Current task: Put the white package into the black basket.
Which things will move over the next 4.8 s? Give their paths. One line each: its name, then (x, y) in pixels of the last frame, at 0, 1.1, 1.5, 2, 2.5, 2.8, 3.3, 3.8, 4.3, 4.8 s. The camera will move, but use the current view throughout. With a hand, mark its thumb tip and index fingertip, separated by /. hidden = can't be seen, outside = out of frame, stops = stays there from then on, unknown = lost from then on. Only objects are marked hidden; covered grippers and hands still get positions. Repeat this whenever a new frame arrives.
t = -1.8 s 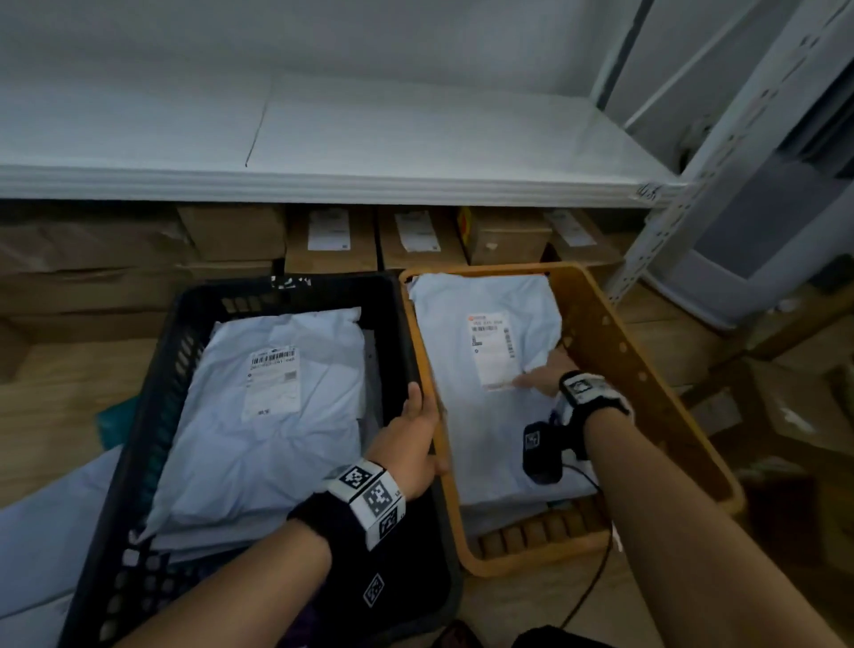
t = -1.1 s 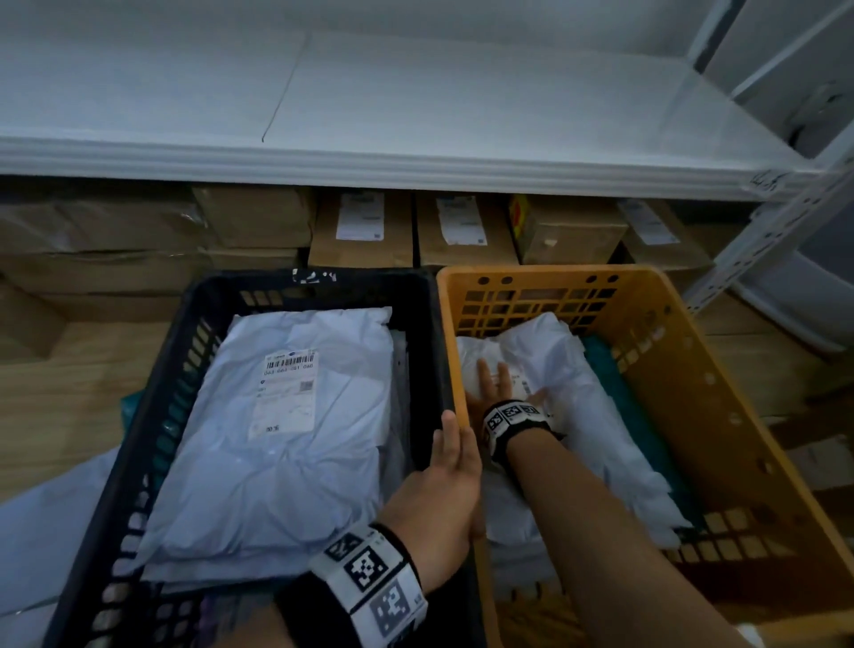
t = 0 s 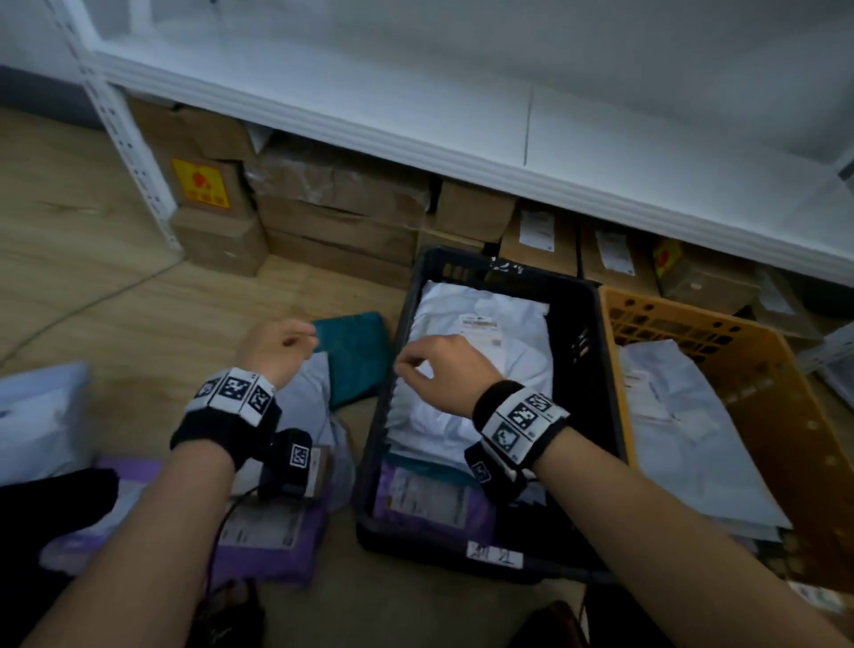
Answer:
flat white mailer package with handwritten mark: (307, 408) (258, 396) (265, 286) (396, 279) (459, 308) (463, 302) (516, 313) (711, 375) (668, 427) (658, 420)
left hand: (311, 343)/(318, 337) (309, 399)/(301, 399) (262, 296)/(261, 293) (316, 264)/(326, 225) (373, 354)/(368, 292) (376, 354)/(370, 294) (441, 354)/(440, 297) (603, 439)/(609, 381) (639, 520)/(633, 421) (638, 521)/(635, 422)
right hand: (402, 364)/(403, 374) (350, 380)/(346, 391) (344, 351)/(350, 331) (477, 287)/(471, 281) (533, 314)/(531, 296) (532, 325)/(531, 307) (572, 332)/(571, 314) (770, 398)/(772, 394) (630, 479)/(639, 395) (607, 466)/(623, 392)

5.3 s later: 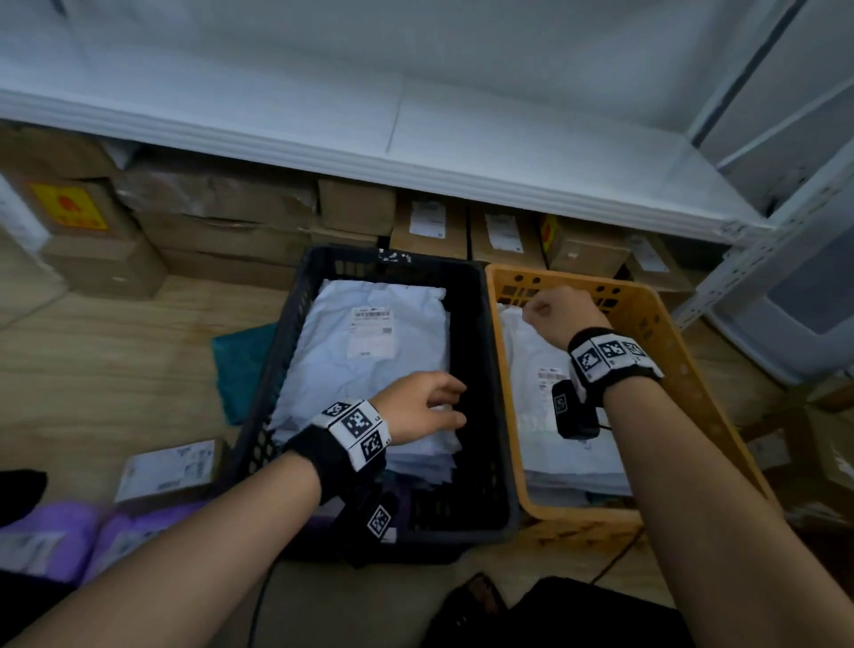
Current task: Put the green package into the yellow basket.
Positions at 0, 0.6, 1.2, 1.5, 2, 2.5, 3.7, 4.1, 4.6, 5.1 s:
green mailer package: (244, 367) (244, 367) (244, 367) (244, 349) (151, 222) (332, 262) (556, 272) (625, 456) (569, 493) (569, 493)
left hand: (464, 420)/(464, 388) (155, 371)/(161, 367) (252, 389)/(215, 386) (250, 380)/(229, 387) (170, 288)/(140, 260) (263, 281)/(248, 240) (460, 367)/(455, 339) (525, 467)/(513, 385) (524, 465)/(512, 385) (395, 360)/(404, 353)
right hand: (527, 313)/(523, 322) (245, 343)/(246, 329) (252, 358)/(241, 369) (252, 355)/(241, 368) (166, 295)/(211, 271) (369, 277)/(362, 267) (578, 290)/(582, 269) (647, 454)/(641, 443) (576, 462)/(562, 455) (446, 300)/(439, 317)

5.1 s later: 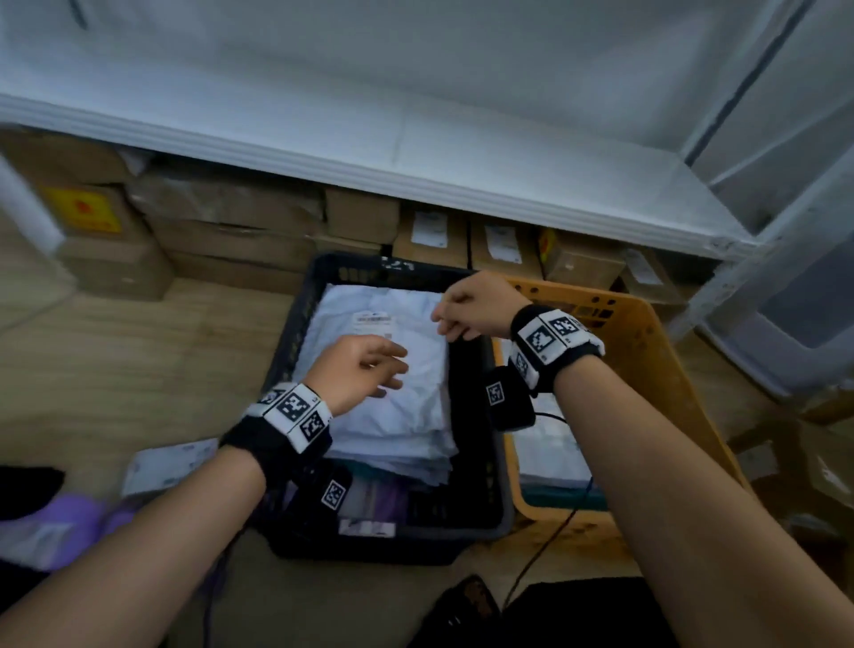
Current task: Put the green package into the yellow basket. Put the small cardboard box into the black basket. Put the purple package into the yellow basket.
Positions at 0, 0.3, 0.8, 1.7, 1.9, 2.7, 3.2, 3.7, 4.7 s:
small flat cardboard box with label: (171, 469) (171, 469) (189, 467) (163, 310) (224, 320) (346, 390) (333, 498) (321, 504) (319, 494)
left hand: (396, 362)/(405, 356) (152, 373)/(163, 362) (166, 490)/(145, 456) (194, 350)/(98, 316) (218, 354)/(162, 313) (254, 438)/(238, 394) (258, 460)/(269, 441) (258, 462)/(267, 447) (124, 542)/(120, 518)
right hand: (446, 306)/(438, 323) (263, 334)/(270, 345) (225, 411)/(239, 420) (169, 318)/(217, 307) (221, 296)/(235, 292) (327, 381)/(332, 340) (305, 494)/(324, 472) (337, 513)/(332, 469) (181, 450)/(206, 444)

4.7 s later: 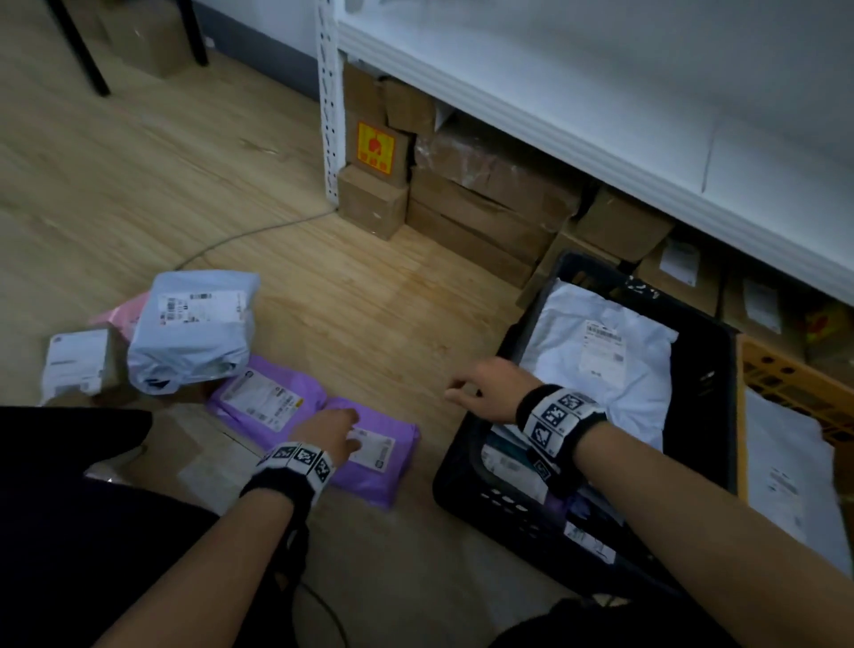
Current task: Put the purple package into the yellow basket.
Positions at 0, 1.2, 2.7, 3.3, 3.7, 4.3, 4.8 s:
purple mailer package: (367, 450) (392, 383) (652, 366) (578, 457) (506, 471) (507, 473) (532, 476)
left hand: (361, 439)/(356, 416) (362, 377)/(350, 391) (595, 340)/(582, 340) (501, 407)/(503, 372) (500, 408)/(499, 366) (505, 411)/(501, 367) (417, 378)/(419, 365)
right hand: (446, 392)/(453, 393) (440, 392)/(442, 386) (648, 370)/(640, 358) (577, 455)/(578, 431) (510, 461)/(512, 451) (526, 499)/(489, 438) (507, 368)/(527, 382)

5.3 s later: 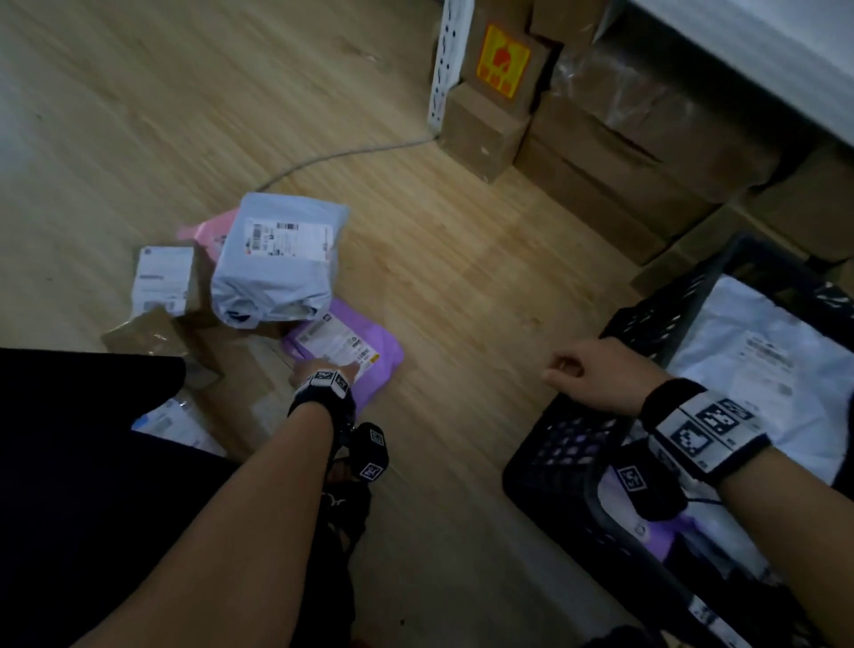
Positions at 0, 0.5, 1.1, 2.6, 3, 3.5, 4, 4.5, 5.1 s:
purple mailer package: (344, 350) (378, 346) (775, 344) outside outside outside outside outside outside
left hand: (352, 381)/(345, 338) (393, 362)/(374, 362) (710, 387)/(707, 328) outside outside outside outside outside outside
right hand: (537, 371)/(549, 378) (545, 398)/(559, 401) (807, 357)/(753, 332) outside outside outside outside outside outside

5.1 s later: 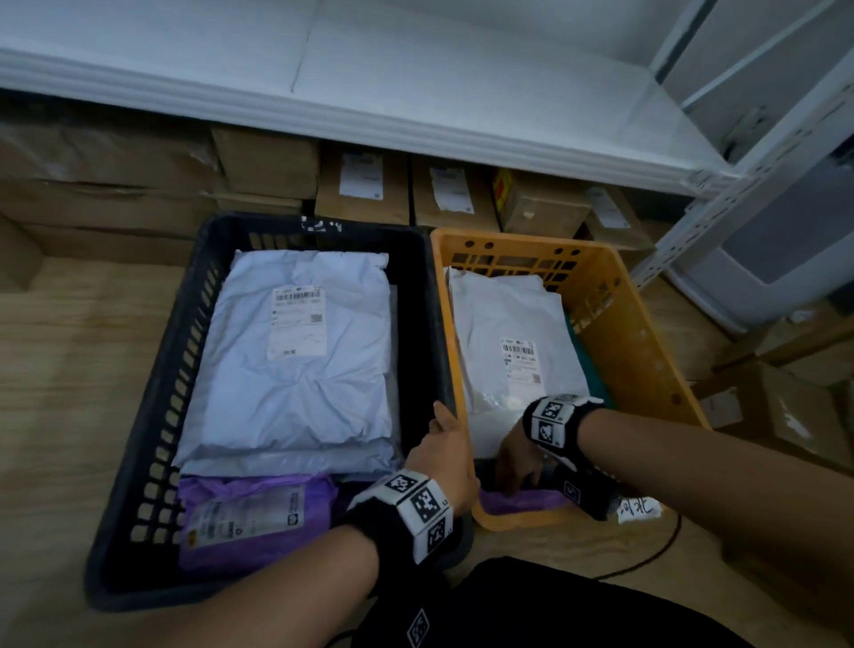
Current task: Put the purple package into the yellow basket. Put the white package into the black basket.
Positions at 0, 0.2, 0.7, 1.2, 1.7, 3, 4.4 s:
left hand: (475, 474)/(435, 395) (465, 457)/(433, 396) outside unknown
right hand: (509, 488)/(505, 481) (481, 415)/(485, 427) (155, 319)/(167, 348) outside outside outside outside

